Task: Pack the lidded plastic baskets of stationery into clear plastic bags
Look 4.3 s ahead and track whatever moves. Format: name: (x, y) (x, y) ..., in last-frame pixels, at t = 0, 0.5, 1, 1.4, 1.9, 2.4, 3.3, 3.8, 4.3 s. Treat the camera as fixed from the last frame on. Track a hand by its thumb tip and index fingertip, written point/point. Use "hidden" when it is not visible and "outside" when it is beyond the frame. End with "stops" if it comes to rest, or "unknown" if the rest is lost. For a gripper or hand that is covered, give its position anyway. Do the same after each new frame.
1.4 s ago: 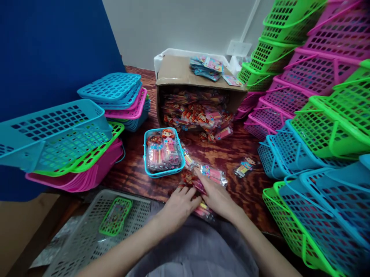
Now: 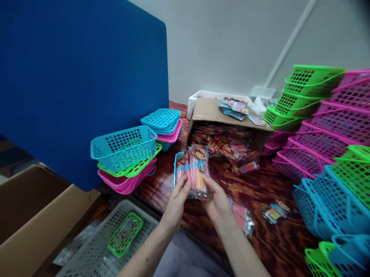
bunch of cartoon stationery packets: (198, 172) (194, 183) (189, 168) (191, 167) (188, 172) (192, 171) (194, 175) (198, 174) (197, 171)
left hand: (190, 181)/(192, 174) (187, 188)/(193, 160) (187, 165)/(184, 163) (188, 165)/(190, 157) (190, 160)/(196, 159) (188, 162)/(194, 164) (187, 168)/(190, 161) (197, 167)/(197, 158) (197, 172)/(195, 163)
right hand: (201, 177)/(198, 175) (199, 181)/(190, 171) (192, 156)/(193, 151) (198, 159)/(194, 153) (198, 164)/(194, 156) (200, 158)/(197, 155) (199, 165)/(199, 170) (201, 163)/(201, 170) (202, 166)/(198, 161)

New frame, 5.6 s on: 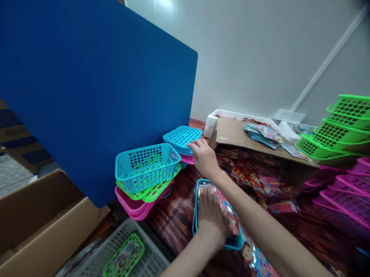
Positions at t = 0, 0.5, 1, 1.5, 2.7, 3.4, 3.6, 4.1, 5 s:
blue plastic basket with handles: (219, 218) (219, 215) (226, 220) (229, 228) (229, 228) (229, 228) (229, 228) (229, 228) (240, 266)
blue perforated basket lid: (183, 135) (189, 132) (222, 211) (221, 210) (218, 214) (216, 217) (216, 217) (216, 225) (219, 227)
left hand: (228, 211)/(220, 190) (217, 215)/(214, 199) (204, 216)/(204, 207) (205, 208)/(201, 221) (199, 200)/(198, 202) (199, 184)/(204, 182) (199, 185)/(201, 184) (196, 191)/(198, 195) outside/(223, 247)
right hand: (194, 151)/(186, 148) (208, 129)/(204, 130) (234, 185)/(231, 181) (229, 185)/(227, 184) (229, 190)/(223, 186) (232, 194)/(224, 185) (231, 194)/(225, 186) (231, 201)/(226, 191) (226, 211)/(222, 206)

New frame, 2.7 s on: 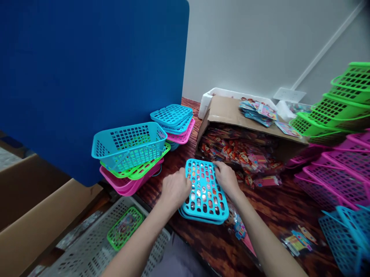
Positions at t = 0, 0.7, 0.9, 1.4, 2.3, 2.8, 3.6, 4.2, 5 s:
blue plastic basket with handles: (203, 197) (203, 197) (203, 197) (203, 197) (214, 230) (210, 219) (214, 216) (216, 222) (213, 212)
blue perforated basket lid: (205, 189) (203, 192) (203, 191) (202, 198) (204, 200) (205, 193) (210, 196) (210, 196) (211, 192)
left hand: (186, 178)/(185, 179) (188, 163)/(193, 161) (188, 164)/(190, 163) (184, 169)/(186, 173) (188, 245)/(204, 216) (215, 242)/(214, 208) (188, 200)/(193, 193) (207, 246)/(210, 233) (184, 198)/(191, 198)
right hand: (217, 168)/(212, 164) (219, 171)/(213, 164) (218, 171)/(213, 165) (217, 177)/(214, 169) (211, 186)/(209, 182) (228, 222)/(215, 203) (212, 237)/(213, 208) (217, 234)/(213, 211) (223, 228)/(216, 207)

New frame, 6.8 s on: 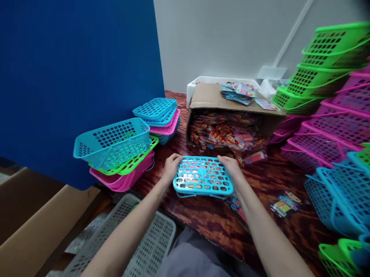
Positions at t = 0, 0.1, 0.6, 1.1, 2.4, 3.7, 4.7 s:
blue plastic basket with handles: (203, 180) (202, 178) (202, 185) (201, 186) (217, 207) stops
blue perforated basket lid: (203, 175) (202, 173) (202, 180) (202, 181) (217, 204) stops
left hand: (182, 157)/(181, 161) (181, 157)/(182, 161) (196, 160)/(197, 163) (207, 155)/(203, 162) (199, 179)/(192, 172) (224, 212)/(216, 189) (229, 219)/(225, 194)
right hand: (216, 155)/(218, 163) (216, 156)/(218, 162) (217, 157)/(216, 165) (216, 155)/(216, 164) (230, 181)/(227, 173) (247, 228)/(241, 214) (248, 256)/(230, 239)

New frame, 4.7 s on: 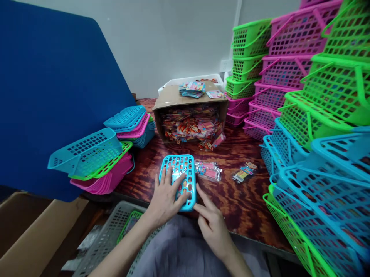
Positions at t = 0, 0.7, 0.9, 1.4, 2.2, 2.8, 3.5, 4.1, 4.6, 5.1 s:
blue plastic basket with handles: (177, 185) (179, 185) (179, 185) (177, 184) (180, 188) (181, 189) (180, 179) stops
blue perforated basket lid: (177, 181) (178, 182) (178, 182) (176, 180) (180, 184) (181, 185) (180, 175) (181, 172) stops
left hand: (186, 192)/(185, 174) (184, 196)/(180, 174) (187, 229)/(183, 179) (185, 211)/(185, 182) (183, 216)/(189, 186) (190, 214)/(194, 192) (174, 202)/(183, 188) (174, 199)/(181, 187) (175, 201)/(179, 186) (176, 194)/(176, 179)
right hand: (200, 215)/(185, 205) (200, 169)/(198, 162) (199, 169)/(196, 164) (196, 177)/(195, 164) (198, 178)/(194, 170) (206, 189)/(209, 181) (196, 186)/(188, 183) (192, 189)/(186, 183) (192, 189)/(187, 182) (205, 164)/(205, 173)

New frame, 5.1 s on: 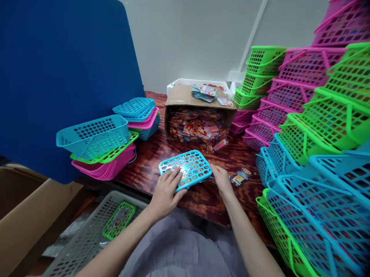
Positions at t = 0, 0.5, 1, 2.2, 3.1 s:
left hand: (183, 189)/(184, 174) (180, 185)/(187, 175) (184, 183)/(193, 175) (172, 147)/(169, 152) (174, 157)/(165, 160)
right hand: (211, 164)/(208, 173) (212, 175)/(208, 167) (204, 182)/(196, 173) (203, 149)/(202, 157) (213, 156)/(212, 155)

